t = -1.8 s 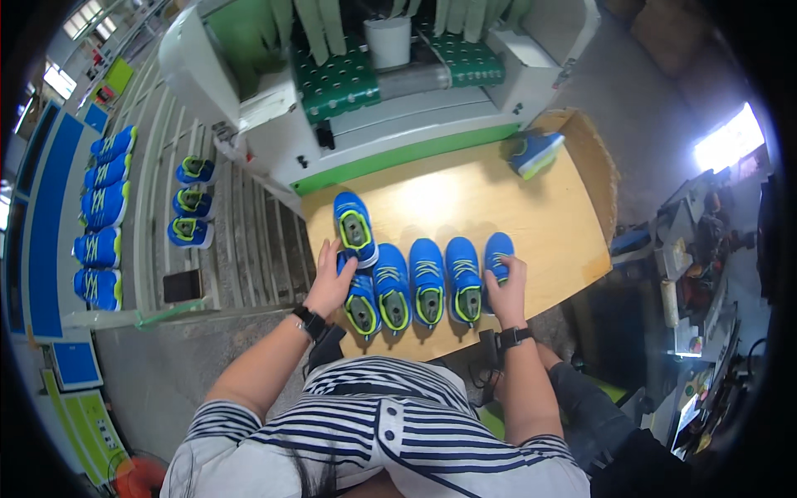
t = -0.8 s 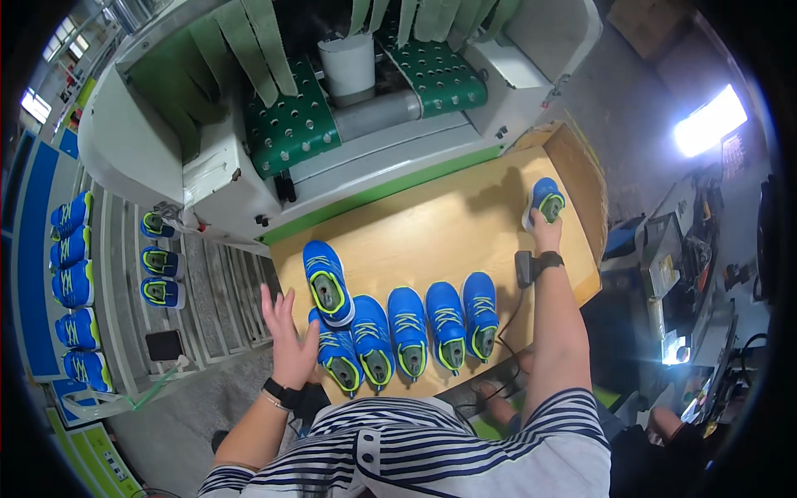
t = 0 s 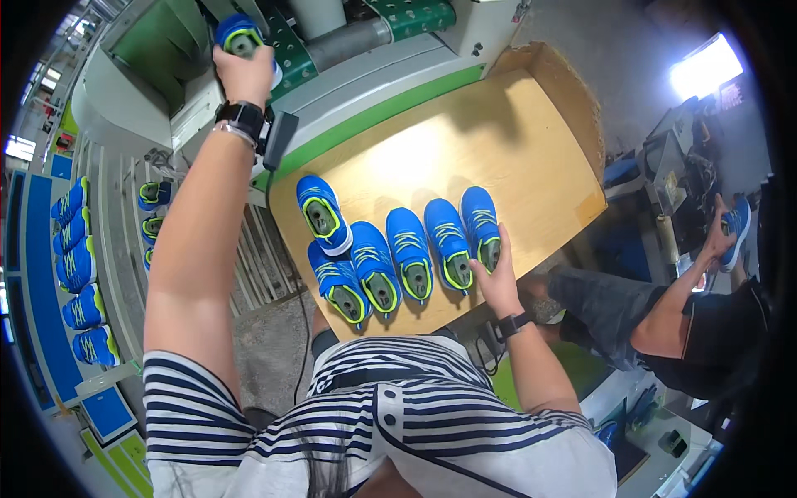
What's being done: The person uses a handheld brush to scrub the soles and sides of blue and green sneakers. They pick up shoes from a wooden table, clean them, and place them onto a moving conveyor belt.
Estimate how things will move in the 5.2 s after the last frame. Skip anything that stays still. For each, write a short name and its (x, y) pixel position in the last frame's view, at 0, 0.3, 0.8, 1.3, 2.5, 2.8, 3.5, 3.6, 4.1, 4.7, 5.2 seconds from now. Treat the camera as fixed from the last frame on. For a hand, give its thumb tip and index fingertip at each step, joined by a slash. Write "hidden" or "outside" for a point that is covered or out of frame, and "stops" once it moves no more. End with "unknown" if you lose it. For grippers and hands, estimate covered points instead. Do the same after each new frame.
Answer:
blue and green sneaker: (482, 227) (489, 155) outside outside outside outside outside outside hidden hidden hidden
blue and green sneaker: (448, 244) (448, 244) (448, 244) (448, 244) (448, 244) (448, 244) (456, 142) (434, 34) outside stops
blue and green sneaker: (244, 45) (231, 32) (231, 32) (231, 32) (231, 32) (231, 32) hidden hidden hidden hidden hidden
blue and green sneaker: (735, 232) (735, 232) (735, 232) (735, 232) (387, 144) (332, 193) (207, 47) stops
blue and green sneaker: hidden hidden hidden hidden hidden hidden hidden hidden hidden (451, 108) (417, 161)
left hand: (265, 40)/(220, 42) (315, 110)/(272, 72) (380, 287)/(369, 252) (377, 284)/(367, 253) (387, 263)/(358, 216) (394, 203)/(357, 155) (318, 141)/(279, 108) (357, 218)/(337, 179) (383, 268)/(368, 234) (374, 267)/(360, 236) (382, 271)/(368, 241)
right hand: (474, 261)/(503, 227) (502, 185)/(529, 158) (422, 15)/outside (481, 290)/(487, 252) (407, 153)/(429, 125) (433, 256)/(451, 200) (479, 159)/(498, 128) (458, 62)/(477, 29) (431, 175)/(421, 133) (471, 296)/(464, 266) (442, 173)/(412, 120)

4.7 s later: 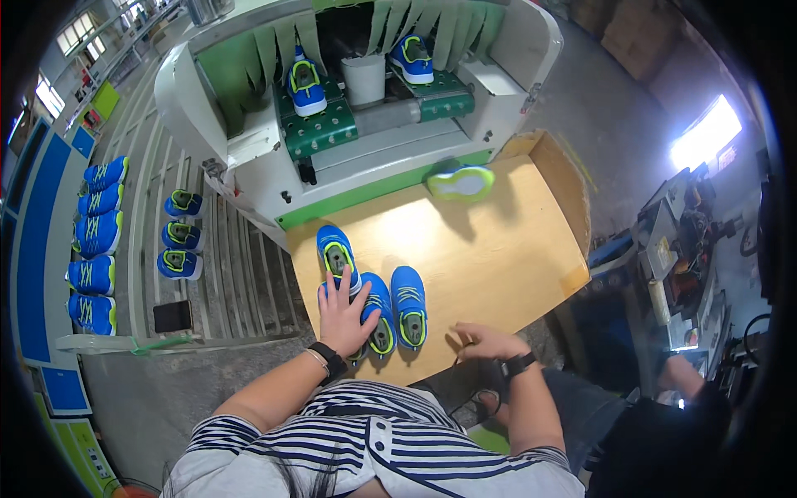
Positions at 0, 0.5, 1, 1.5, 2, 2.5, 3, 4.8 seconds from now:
blue and green sneaker: (336, 256) (336, 256) (336, 256) (336, 256) (336, 256) (336, 256) (336, 256) (314, 83)
blue and green sneaker: (408, 306) (408, 306) (408, 306) (407, 304) (449, 214) (410, 65) stops
blue and green sneaker: (460, 184) (425, 227) (444, 239) (386, 226) (313, 101) (305, 90) (305, 90) hidden
blue and green sneaker: hidden hidden (696, 285) (696, 285) (696, 285) (696, 285) (422, 193) (422, 60)
left hand: (376, 314)/(367, 285) (382, 318)/(374, 290) (391, 320)/(366, 272) (399, 258)/(369, 202) (339, 130)/(297, 103) (376, 318)/(366, 284) unknown
right hand: (459, 351)/(455, 325) (444, 241)/(426, 191) (449, 233)/(454, 224) (397, 322)/(408, 286) (455, 239)/(478, 200) (401, 143)/(402, 105) (451, 188)/(470, 192) (432, 94)/(449, 65)

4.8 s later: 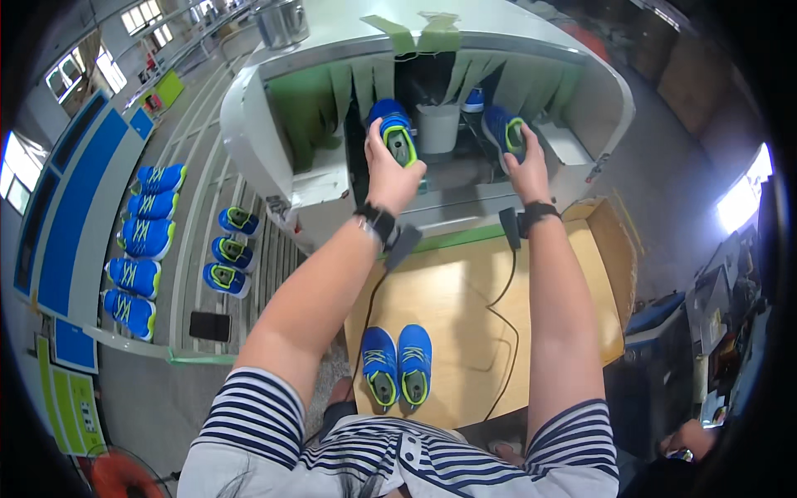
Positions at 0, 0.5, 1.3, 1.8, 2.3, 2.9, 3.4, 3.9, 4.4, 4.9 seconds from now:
blue and green sneaker: (506, 134) (482, 128) (482, 128) (482, 128) (482, 128) (482, 128) (482, 128) hidden hidden hidden
blue and green sneaker: hidden (574, 274) (588, 253) (579, 261) (462, 363) (447, 366) stops
blue and green sneaker: hidden hidden (732, 367) (732, 367) (732, 367) (732, 367) (548, 272) (515, 299) (483, 366) (484, 369)
left hand: (412, 176)/(374, 131) (422, 371)/(422, 338) (425, 377)/(421, 348) (425, 381)/(423, 354) (425, 373)/(422, 347) (423, 370)/(421, 349) (420, 374)/(418, 354) (421, 371)/(420, 351) stops
right hand: (506, 159)/(525, 130) (457, 387)/(463, 361) (585, 292)/(608, 285) (575, 282)/(587, 282) (495, 338)/(501, 320) (454, 378)/(459, 356) (542, 288)/(566, 278) (507, 324)/(539, 298) (470, 391)/(500, 370) (470, 390)/(501, 368)

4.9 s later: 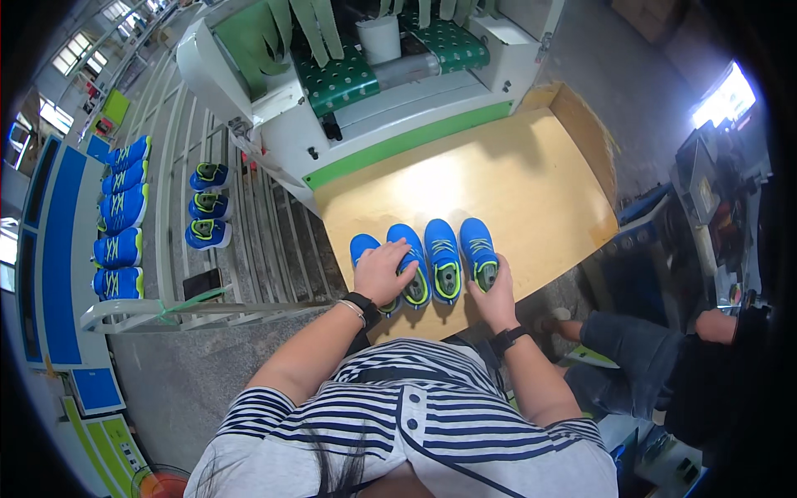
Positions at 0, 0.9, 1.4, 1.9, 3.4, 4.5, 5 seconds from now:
blue and green sneaker: (479, 254) (480, 253) (480, 255) (480, 255) (420, 27) (411, 15) (411, 15)
blue and green sneaker: hidden (652, 295) (652, 295) (510, 155) (314, 33) stops
blue and green sneaker: hidden hidden hidden hidden hidden (466, 163) (488, 199)
right hand: (472, 284)/(498, 254) (472, 283)/(499, 254) (509, 229)/(521, 218) (506, 179)/(524, 173) (438, 57)/(432, 22) (486, 199)/(509, 167) (513, 214)/(510, 190)

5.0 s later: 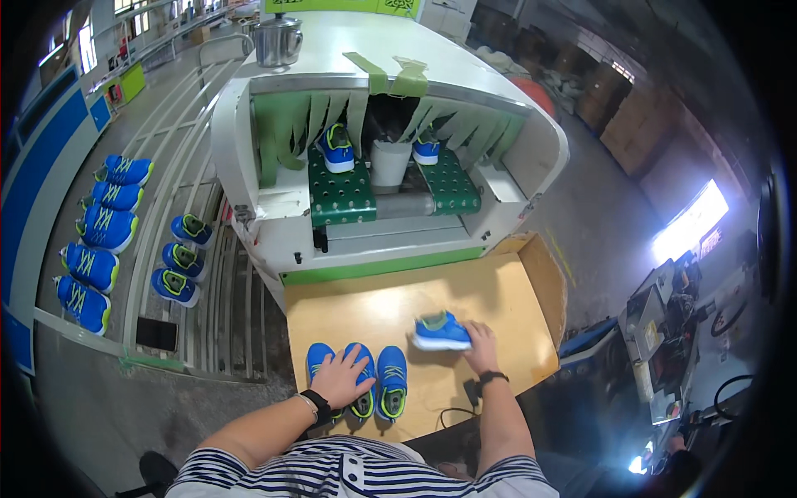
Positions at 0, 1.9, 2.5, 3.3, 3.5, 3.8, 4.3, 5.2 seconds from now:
blue and green sneaker: (442, 332) (423, 383) (425, 392) stops
blue and green sneaker: hidden (535, 327) (535, 327) (461, 362) (462, 377) (461, 381) (457, 386) (449, 378)
blue and green sneaker: hidden hidden hidden (677, 356) hidden hidden hidden (439, 289)
right hand: (462, 347)/(464, 327) (415, 400)/(425, 386) (479, 311)/(500, 309) (492, 377)/(490, 367) (464, 386)/(480, 370) (451, 400)/(472, 374) (441, 401)/(464, 380) (449, 280)/(466, 279)

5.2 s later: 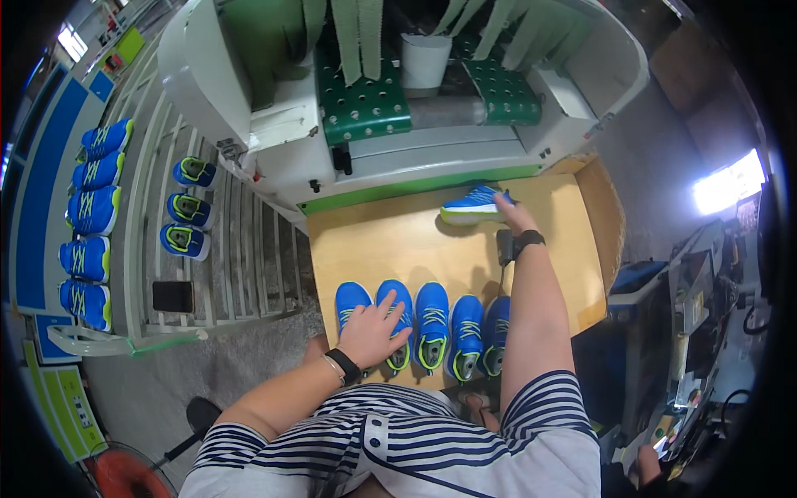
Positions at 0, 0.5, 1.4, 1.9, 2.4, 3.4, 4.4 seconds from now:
blue and green sneaker: (466, 336) (466, 336) (466, 336) (466, 336) (462, 328) (461, 325) (469, 313)
blue and green sneaker: (496, 334) (496, 334) (546, 101) (473, 57) stops
blue and green sneaker: (476, 207) (414, 276) (350, 62) (336, 71) (336, 71) (336, 71) hidden
blue and green sneaker: hidden hidden hidden hidden hidden (555, 269) (495, 314)
left hand: (403, 331)/(395, 305) (434, 284)/(397, 244) (372, 93)/(319, 51) (402, 289)/(397, 251) (402, 330)/(394, 298) (401, 331)/(394, 299) (412, 331)/(403, 301)
right hand: (486, 195)/(503, 193) (426, 308)/(438, 268) (532, 123)/(563, 99) (488, 247)/(491, 216) (448, 347)/(467, 312) (453, 340)/(467, 316) (493, 317)/(495, 313)

